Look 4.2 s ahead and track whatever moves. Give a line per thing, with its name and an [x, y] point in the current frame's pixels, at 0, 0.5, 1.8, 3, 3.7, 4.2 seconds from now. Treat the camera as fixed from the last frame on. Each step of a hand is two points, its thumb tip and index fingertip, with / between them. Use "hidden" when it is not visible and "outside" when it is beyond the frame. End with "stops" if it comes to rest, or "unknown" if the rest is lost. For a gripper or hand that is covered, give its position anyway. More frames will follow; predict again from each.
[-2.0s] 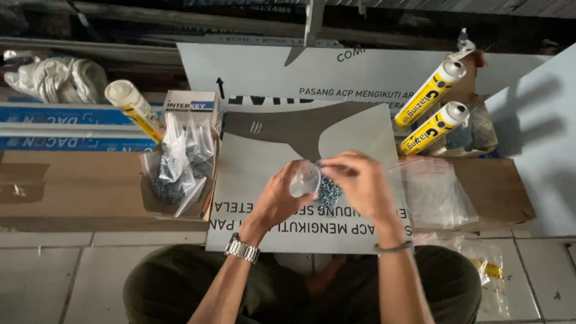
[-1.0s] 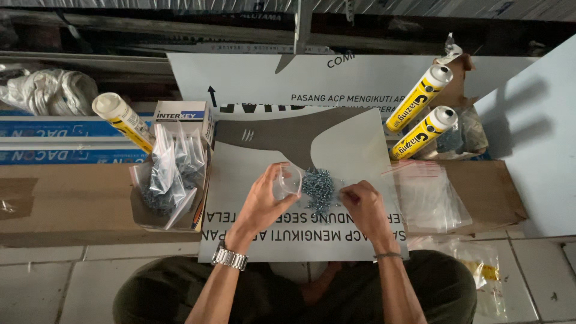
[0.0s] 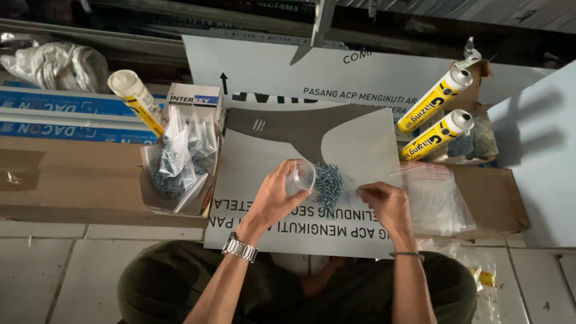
left hand: [309, 192]/[304, 165] [314, 194]/[310, 159] [315, 197]/[312, 160] [314, 197]/[309, 160] [311, 188]/[306, 153] [310, 185]/[303, 151]
right hand: [362, 193]/[358, 187] [323, 169]/[318, 164] [323, 171]/[321, 168] [345, 172]/[350, 168] [339, 184]/[339, 179] [350, 183]/[346, 175]

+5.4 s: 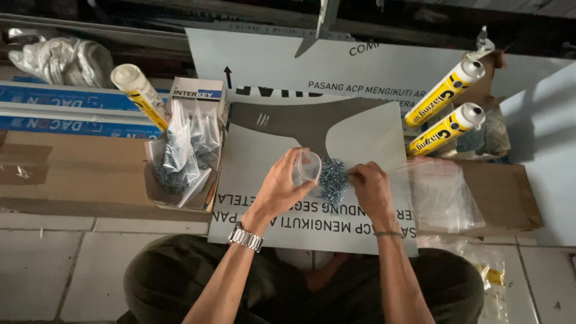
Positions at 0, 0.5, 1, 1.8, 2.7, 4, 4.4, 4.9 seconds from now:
small clear plastic zip bag: [307, 169] [306, 170] [305, 168] [304, 169] [301, 168] [304, 171] [306, 169] [294, 160]
left hand: [312, 183]/[308, 151] [313, 184]/[309, 155] [311, 181]/[307, 150] [311, 182]/[305, 149] [309, 183]/[305, 151] [309, 184]/[306, 154] [313, 185]/[308, 152] [305, 176]/[298, 140]
right hand: [351, 176]/[348, 171] [353, 162]/[352, 162] [355, 159]/[351, 152] [359, 166]/[356, 164] [343, 167]/[345, 162] [347, 161]/[344, 160] [329, 151]/[323, 146] [342, 172]/[341, 166]

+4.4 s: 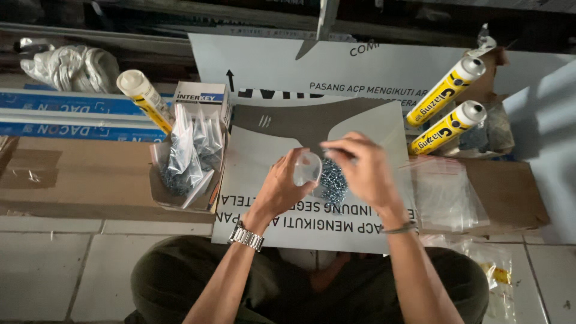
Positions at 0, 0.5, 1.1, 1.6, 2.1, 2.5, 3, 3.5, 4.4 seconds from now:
small clear plastic zip bag: [307, 169] [295, 160] [292, 162] [292, 162] [293, 158] [302, 156] [301, 154] [300, 156] [298, 158]
left hand: [313, 185]/[308, 152] [306, 175]/[298, 141] [303, 181]/[294, 145] [301, 178]/[293, 145] [303, 173]/[295, 143] [311, 170]/[304, 142] [311, 168]/[305, 136] [308, 170]/[301, 136] [308, 171]/[301, 140]
right hand: [329, 150]/[323, 146] [343, 172]/[342, 166] [350, 175]/[348, 172] [335, 154]/[333, 153] [335, 155]/[334, 158] [309, 141]/[305, 137] [335, 159]/[326, 154] [335, 159]/[335, 157] [344, 149]/[342, 148]

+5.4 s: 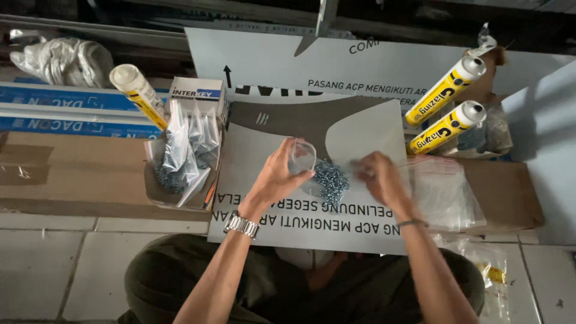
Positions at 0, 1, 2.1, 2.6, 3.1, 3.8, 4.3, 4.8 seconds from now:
small clear plastic zip bag: [302, 159] [306, 159] [304, 160] [301, 156] [292, 150] [301, 157] stops
left hand: [313, 172]/[308, 140] [315, 178]/[308, 144] [315, 175]/[307, 143] [315, 171]/[308, 139] [308, 167]/[297, 133] [310, 177]/[304, 139] stops
right hand: [361, 156]/[356, 160] [331, 148]/[330, 142] [361, 181]/[361, 180] [336, 149]/[333, 145] [345, 177]/[347, 169] [336, 141]/[334, 138] [343, 168]/[339, 160] [351, 174]/[348, 169]

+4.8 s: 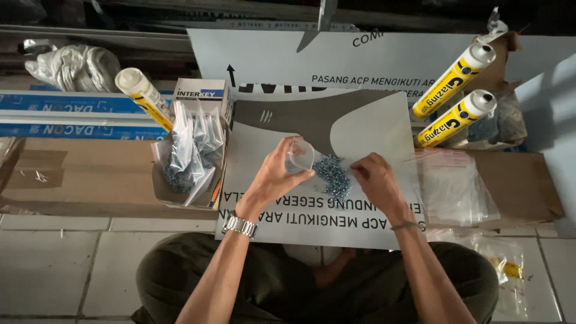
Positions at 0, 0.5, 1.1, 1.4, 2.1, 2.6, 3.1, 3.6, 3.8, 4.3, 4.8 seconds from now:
right hand: [355, 170]/[352, 165] [365, 179]/[362, 172] [306, 152]/[302, 145] [361, 159]/[344, 167] [356, 183]/[355, 178] [352, 158]/[353, 156] [347, 181]/[337, 174] [358, 189]/[358, 184] [365, 187]/[363, 181] [315, 154]/[319, 142] [358, 192]/[354, 179]

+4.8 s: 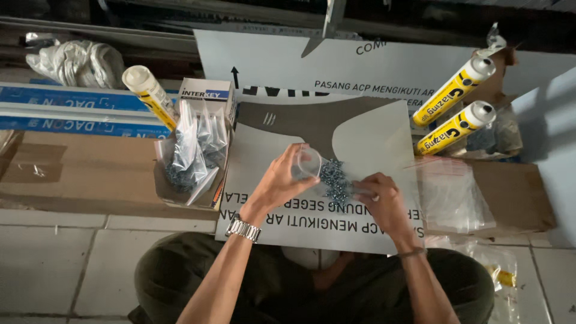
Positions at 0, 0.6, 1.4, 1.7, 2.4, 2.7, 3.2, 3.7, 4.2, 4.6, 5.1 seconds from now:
right hand: [359, 196]/[355, 184] [360, 189]/[363, 185] [354, 190]/[353, 188] [357, 195]/[359, 190] [362, 190]/[365, 189] [347, 165]/[349, 162] [350, 209]/[354, 201] [348, 189]/[349, 184] [316, 164]/[317, 154] [341, 207]/[347, 197] [361, 202]/[359, 201]

